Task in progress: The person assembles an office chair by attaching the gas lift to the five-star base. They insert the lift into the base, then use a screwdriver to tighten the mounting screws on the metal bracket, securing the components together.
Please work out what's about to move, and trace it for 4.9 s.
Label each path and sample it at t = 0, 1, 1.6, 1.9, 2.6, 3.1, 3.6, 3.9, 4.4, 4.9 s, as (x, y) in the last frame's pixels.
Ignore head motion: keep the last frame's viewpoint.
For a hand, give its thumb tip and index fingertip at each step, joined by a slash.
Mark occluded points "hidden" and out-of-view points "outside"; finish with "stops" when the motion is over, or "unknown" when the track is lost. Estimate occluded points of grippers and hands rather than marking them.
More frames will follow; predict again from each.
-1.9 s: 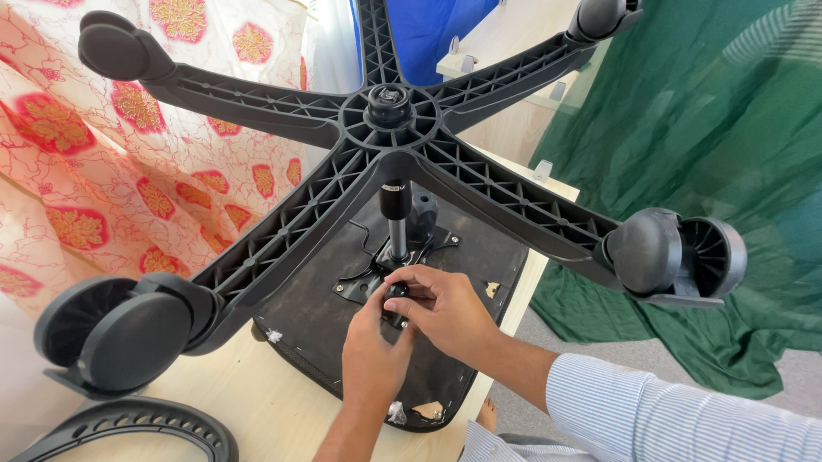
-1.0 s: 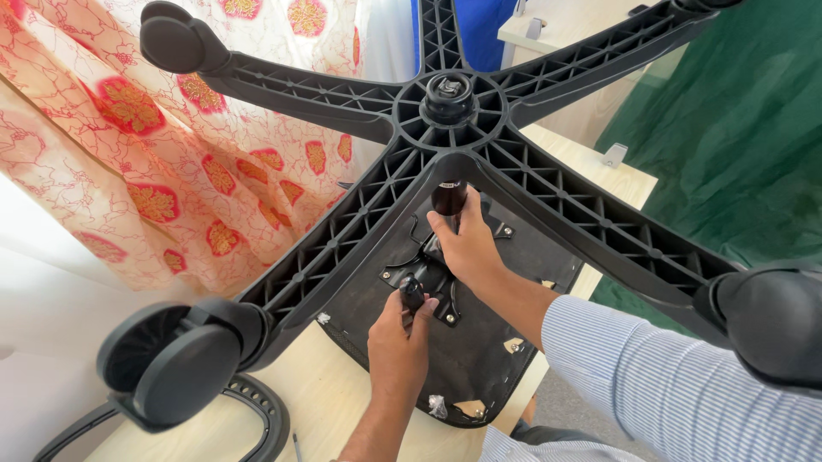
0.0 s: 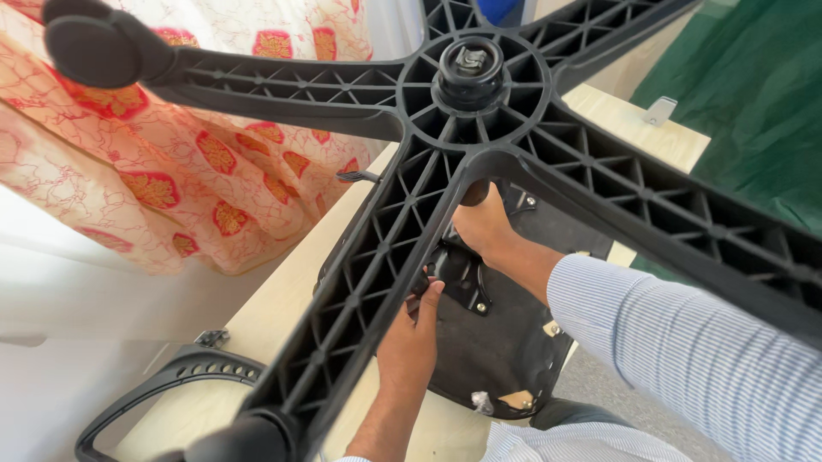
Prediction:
black-handled screwdriver: (419, 285) hidden hidden hidden (446, 273) (455, 270) (450, 284) (461, 266) (452, 268) (487, 239)
black office chair with five-star wheeled base: (478, 162) (444, 164) (447, 153) (448, 149) (480, 128) (514, 126) (504, 131) stops
left hand: (437, 288)/(433, 282) (433, 302)/(428, 283) (434, 301)/(434, 279) (436, 307)/(435, 279) (469, 278)/(460, 266) (480, 274)/(468, 266) (471, 281)/(459, 257) (468, 285)/(453, 251) (458, 309)/(433, 276) (456, 336)/(424, 286)
right hand: (453, 197)/(454, 210) (447, 226)/(449, 185) (444, 228)/(489, 139) (464, 278)/(477, 153) (462, 218)/(498, 136) (452, 205)/(493, 125) (452, 248)/(498, 185) (446, 276)/(432, 242) (448, 278)/(435, 258) (477, 247)/(473, 221)

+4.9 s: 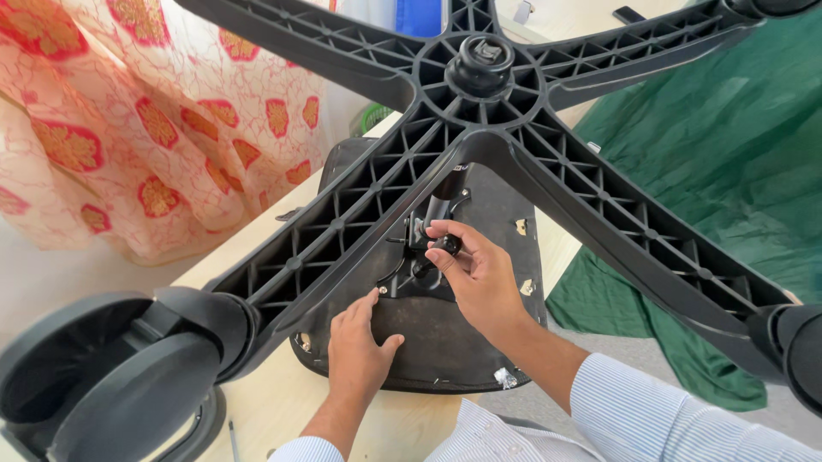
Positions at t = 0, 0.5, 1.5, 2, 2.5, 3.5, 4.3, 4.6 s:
black-handled screwdriver: (443, 246) (427, 254) (398, 270) (384, 264) (380, 261) (385, 259) (388, 266) (390, 254)
left hand: (398, 341)/(373, 289) (409, 343)/(381, 291) (395, 279)/(374, 285) (400, 275)/(381, 265) (395, 276)/(386, 251) (396, 269)/(383, 255) (400, 271)/(388, 259) (399, 272)/(382, 253)
right hand: (433, 252)/(432, 228) (418, 262)/(415, 240) (370, 283)/(373, 263) (374, 271)/(371, 252) (377, 270)/(370, 243) (390, 267)/(377, 243) (389, 271)/(371, 246) (391, 260)/(377, 238)

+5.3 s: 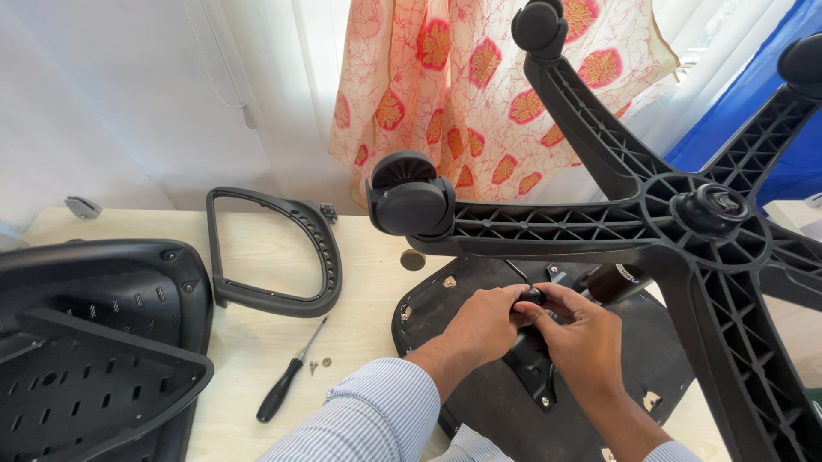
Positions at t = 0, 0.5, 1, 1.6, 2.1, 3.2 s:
black-handled screwdriver: (529, 299) (518, 304) (528, 302) (511, 340) (494, 378) (506, 361)
left hand: (530, 314)/(531, 298) (525, 319)/(523, 293) (523, 319)/(521, 268) (498, 353)/(494, 340) (470, 381)/(487, 367) (483, 379)/(493, 357)
right hand: (523, 306)/(536, 287) (519, 309)/(517, 279) (525, 306)/(528, 283) (547, 332)/(546, 321) (519, 398)/(525, 382) outside/(742, 458)

